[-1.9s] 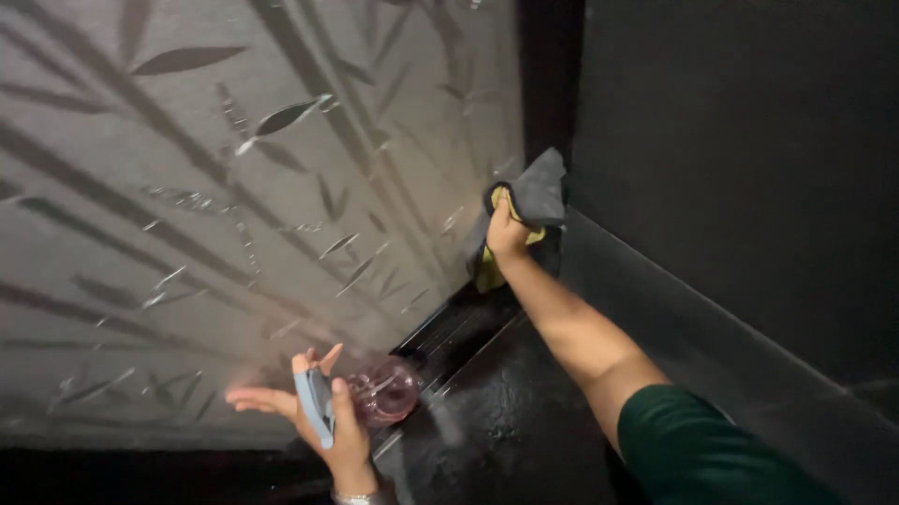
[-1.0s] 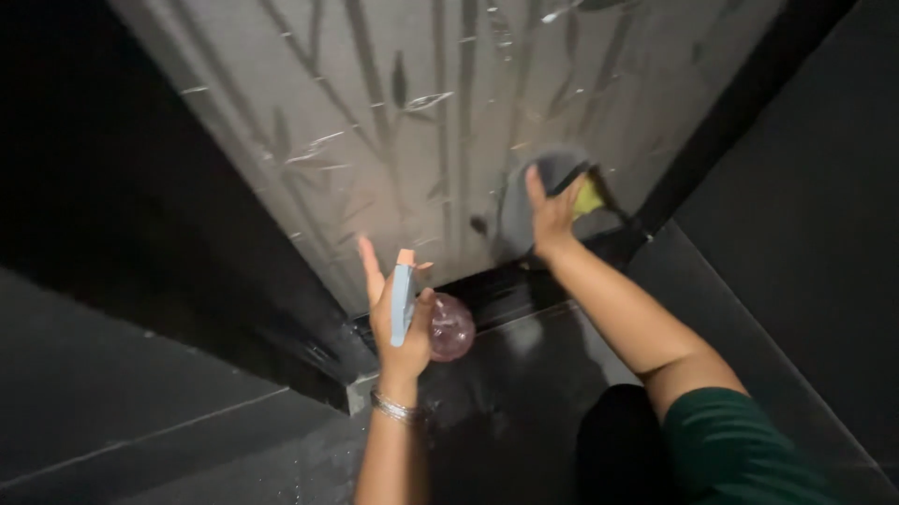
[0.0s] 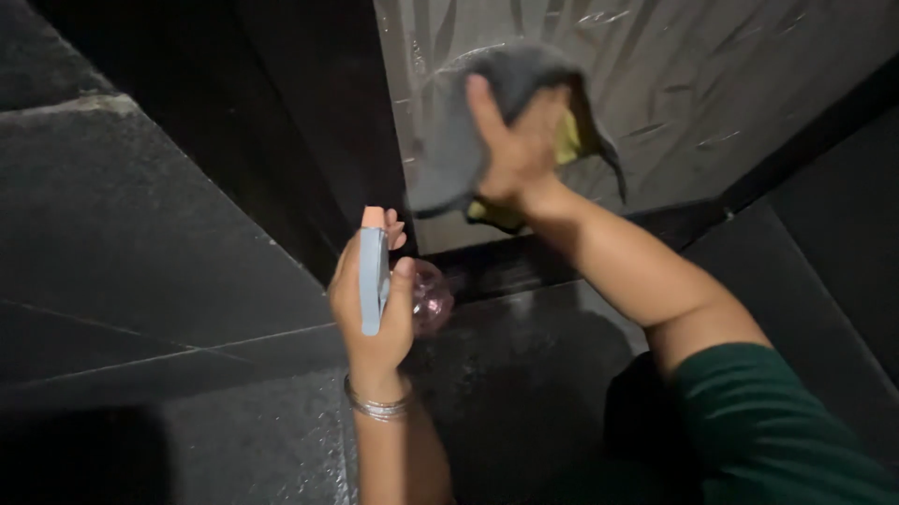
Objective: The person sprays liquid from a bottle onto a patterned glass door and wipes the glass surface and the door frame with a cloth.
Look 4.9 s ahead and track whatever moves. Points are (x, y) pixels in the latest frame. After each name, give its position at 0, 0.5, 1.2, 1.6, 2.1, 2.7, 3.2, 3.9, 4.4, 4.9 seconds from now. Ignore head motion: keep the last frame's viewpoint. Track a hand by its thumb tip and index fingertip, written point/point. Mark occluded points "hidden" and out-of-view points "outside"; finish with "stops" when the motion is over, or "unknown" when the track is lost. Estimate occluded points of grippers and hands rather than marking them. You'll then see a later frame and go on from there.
pink spray bottle with grey trigger head: (402, 288) (361, 305) (431, 291) (476, 276) (531, 280) (580, 284) (615, 275) (636, 279) (634, 286) (628, 282)
grey and yellow cleaning cloth: (506, 129) (394, 245) (494, 260) (518, 244) (597, 239) (682, 209) (687, 202) (662, 217) (663, 236) (650, 254)
left hand: (406, 257)/(378, 217) (360, 261)/(340, 233) (436, 261)/(421, 229) (486, 254)/(476, 224) (541, 263)/(531, 228) (588, 269)/(575, 234) (625, 267)/(601, 228) (647, 271)/(621, 237) (645, 272)/(617, 235) (636, 267)/(614, 230)
right hand: (468, 164)/(475, 92) (355, 266)/(327, 246) (483, 269)/(461, 251) (493, 242)/(489, 219) (594, 212)/(591, 211) (695, 187)/(686, 189) (667, 188)/(670, 181) (647, 201)/(643, 197) (666, 214)/(636, 214) (661, 231)/(640, 228)

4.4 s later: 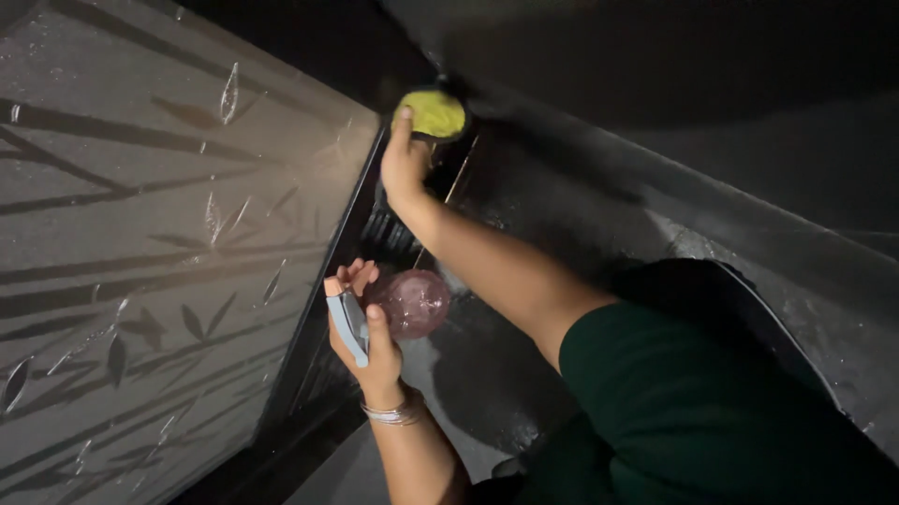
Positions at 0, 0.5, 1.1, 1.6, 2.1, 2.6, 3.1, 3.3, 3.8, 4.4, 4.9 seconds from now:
pink spray bottle with grey trigger head: (389, 309) (389, 297) (377, 298) (377, 302) (362, 301) (360, 308) (357, 311) (355, 309) (351, 321) (356, 348) (349, 359)
grey and yellow cleaning cloth: (428, 123) (440, 145) (440, 135) (462, 126) (464, 131) (464, 146) (475, 144) (463, 141) (396, 209) (425, 187) (415, 187)
left hand: (375, 304)/(336, 267) (375, 287)/(333, 258) (364, 280)/(324, 258) (373, 285)/(335, 262) (356, 290)/(328, 271) (347, 295)/(316, 270) (342, 301)/(316, 271) (344, 298)/(317, 269) (359, 308)/(334, 284) (341, 332)/(319, 312) (332, 345)/(305, 324)
right hand: (403, 111)/(389, 128) (421, 124)/(412, 125) (417, 114)/(405, 123) (453, 100)/(440, 109) (456, 107)/(444, 108) (450, 116)/(436, 119) (468, 118)/(441, 115) (448, 127)/(444, 124) (375, 234)/(369, 232) (404, 182)/(390, 176) (385, 184)/(377, 182)

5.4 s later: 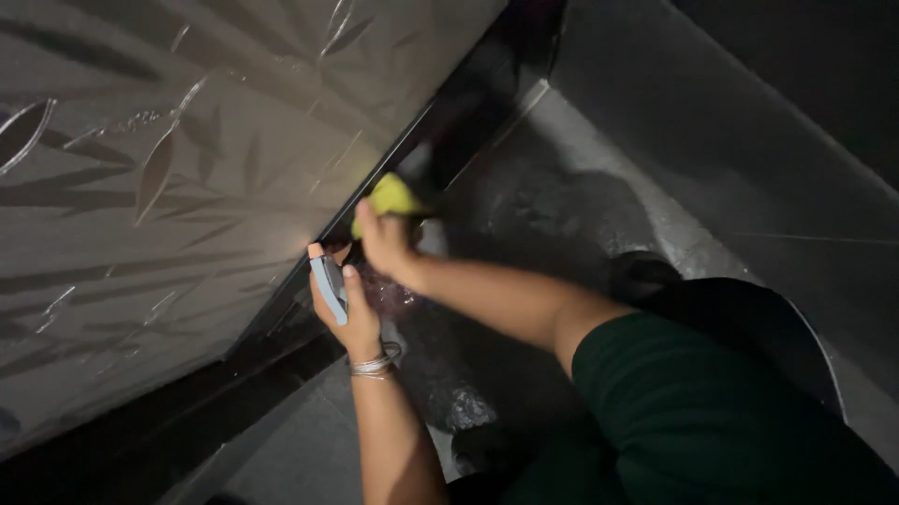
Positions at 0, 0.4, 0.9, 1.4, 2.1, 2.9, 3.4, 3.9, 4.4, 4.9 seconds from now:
pink spray bottle with grey trigger head: (361, 288) (369, 286) (367, 291) (367, 306) (369, 297) (374, 245) (391, 260) (393, 268) (370, 276) (418, 229)
grey and yellow cleaning cloth: (399, 194) (480, 97) (393, 188) (436, 148) (472, 112) (476, 100) (403, 192) (364, 238) (323, 282) (316, 280)
left hand: (348, 269)/(321, 249) (346, 269)/(308, 249) (338, 274)/(296, 259) (328, 292)/(294, 278) (338, 279)/(302, 266) (355, 233)/(334, 229) (367, 252)/(337, 241) (347, 267)/(339, 247) (360, 261)/(315, 254) (297, 297)/(263, 326)
right hand: (368, 198)/(364, 209) (453, 81)/(438, 81) (352, 191)/(351, 197) (403, 140)/(395, 150) (451, 101)/(441, 109) (434, 119)/(432, 114) (387, 223)/(363, 215) (387, 251)/(346, 229) (412, 298)/(351, 244) (414, 227)/(365, 192)

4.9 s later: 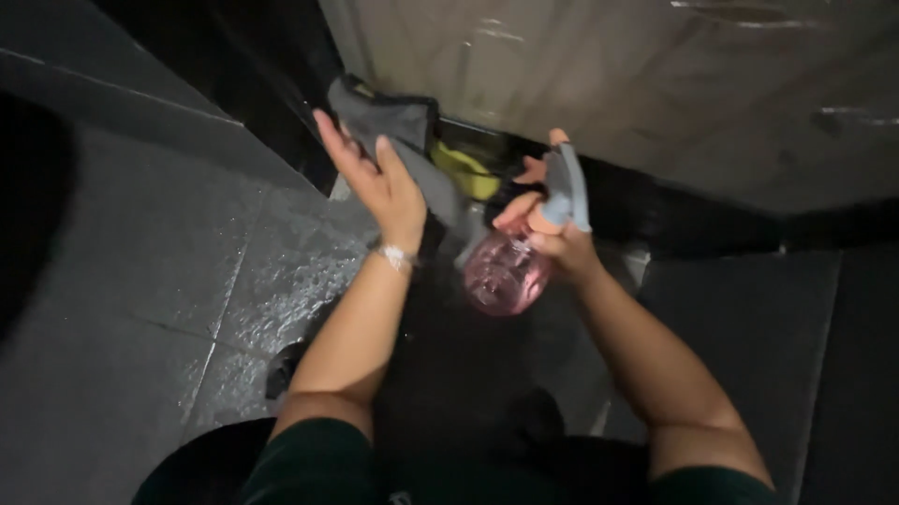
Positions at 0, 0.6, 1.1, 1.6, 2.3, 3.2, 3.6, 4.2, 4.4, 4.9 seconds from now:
pink spray bottle with grey trigger head: (525, 238) (558, 248) (535, 241) (475, 232) (514, 216) (621, 243) (645, 246) (713, 258) (737, 263) (750, 269)
grey and yellow cleaning cloth: (414, 154) (351, 130) (373, 148) (414, 158) (334, 144) (413, 149) (558, 193) (582, 206) (626, 223) (533, 190)
left hand: (389, 143)/(334, 116) (376, 112)/(313, 102) (342, 117)/(344, 108) (373, 133)/(382, 108) (332, 151)/(312, 165) (433, 134)/(424, 140) (587, 206)/(564, 188) (635, 217)/(633, 215) (705, 251)/(717, 250) (547, 180)/(562, 186)
right hand: (532, 237)/(532, 169) (569, 256)/(569, 188) (539, 248)/(532, 180) (495, 225)/(472, 173) (509, 221)/(513, 141) (621, 238)/(615, 176) (650, 244)/(645, 167) (730, 253)/(734, 173) (746, 264)/(743, 177) (742, 276)/(732, 209)

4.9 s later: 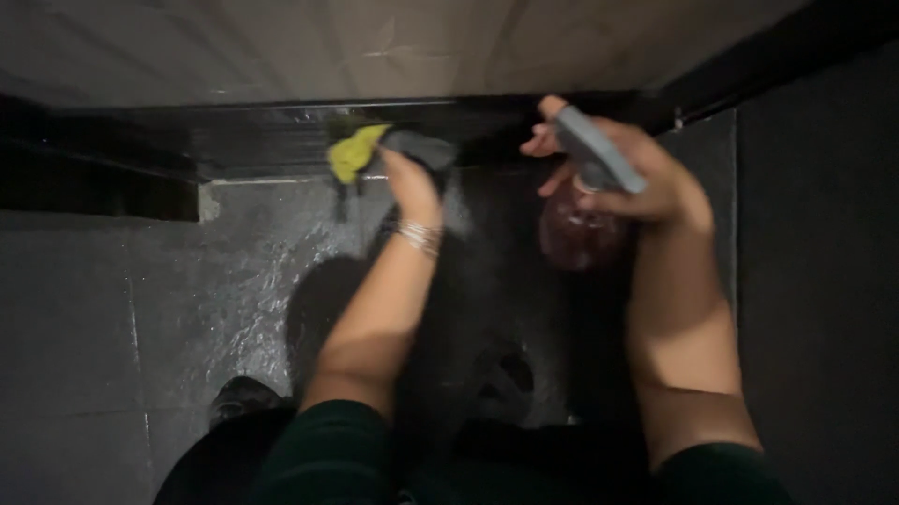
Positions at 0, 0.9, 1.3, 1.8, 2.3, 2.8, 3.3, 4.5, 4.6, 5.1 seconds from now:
pink spray bottle with grey trigger head: (586, 196) (631, 201) (614, 201) (573, 220) (561, 217) (540, 230) (537, 226) (499, 247) (498, 245) (489, 244)
grey and yellow cleaning cloth: (382, 151) (433, 167) (494, 171) (404, 168) (329, 170) (431, 156) (270, 179) (361, 167) (349, 168) (179, 181)
left hand: (389, 136)/(416, 134) (415, 142)/(449, 117) (498, 155)/(539, 142) (392, 144)/(418, 124) (300, 146)/(330, 118) (381, 152)/(408, 136) (240, 147)/(268, 120) (333, 152)/(366, 133) (326, 152)/(361, 133) (110, 154)/(152, 116)
right hand: (579, 207)/(547, 126) (629, 211)/(600, 105) (620, 208)/(587, 113) (568, 222)/(530, 157) (560, 218)/(527, 138) (545, 226)/(505, 149) (547, 223)/(508, 146) (507, 241)/(460, 180) (508, 240)/(462, 178) (495, 239)/(455, 179)

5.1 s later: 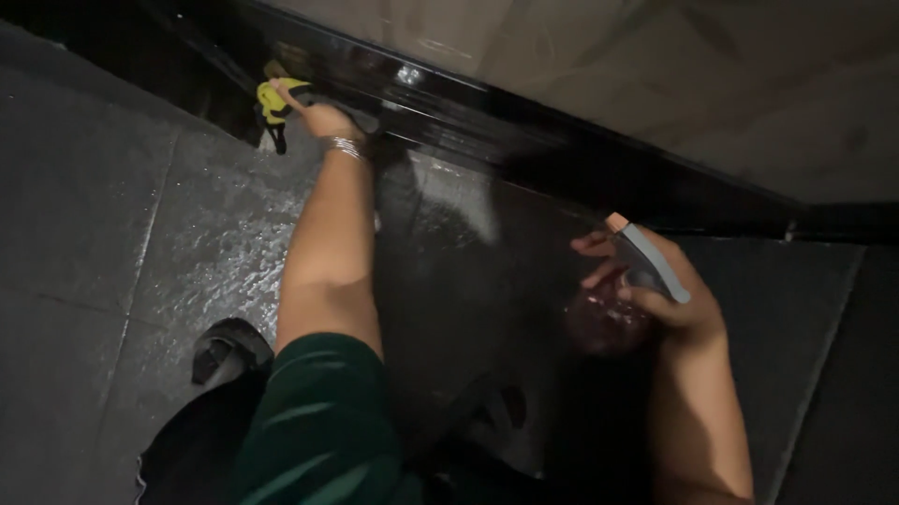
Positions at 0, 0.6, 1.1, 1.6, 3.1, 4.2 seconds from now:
pink spray bottle with grey trigger head: (618, 292) (533, 248) (506, 231) (558, 241) (751, 316) (697, 300)
grey and yellow cleaning cloth: (292, 107) (310, 109) (363, 134) (323, 124) (641, 216) (441, 9)
left hand: (245, 54)/(289, 29) (249, 64)/(291, 69) (317, 87)/(359, 79) (367, 151)/(339, 123) (660, 193)/(689, 195) (521, 83)/outside
right hand: (624, 288)/(609, 216) (529, 241)/(513, 169) (514, 213)/(517, 137) (564, 220)/(576, 140) (753, 298)/(757, 226) (692, 285)/(750, 162)

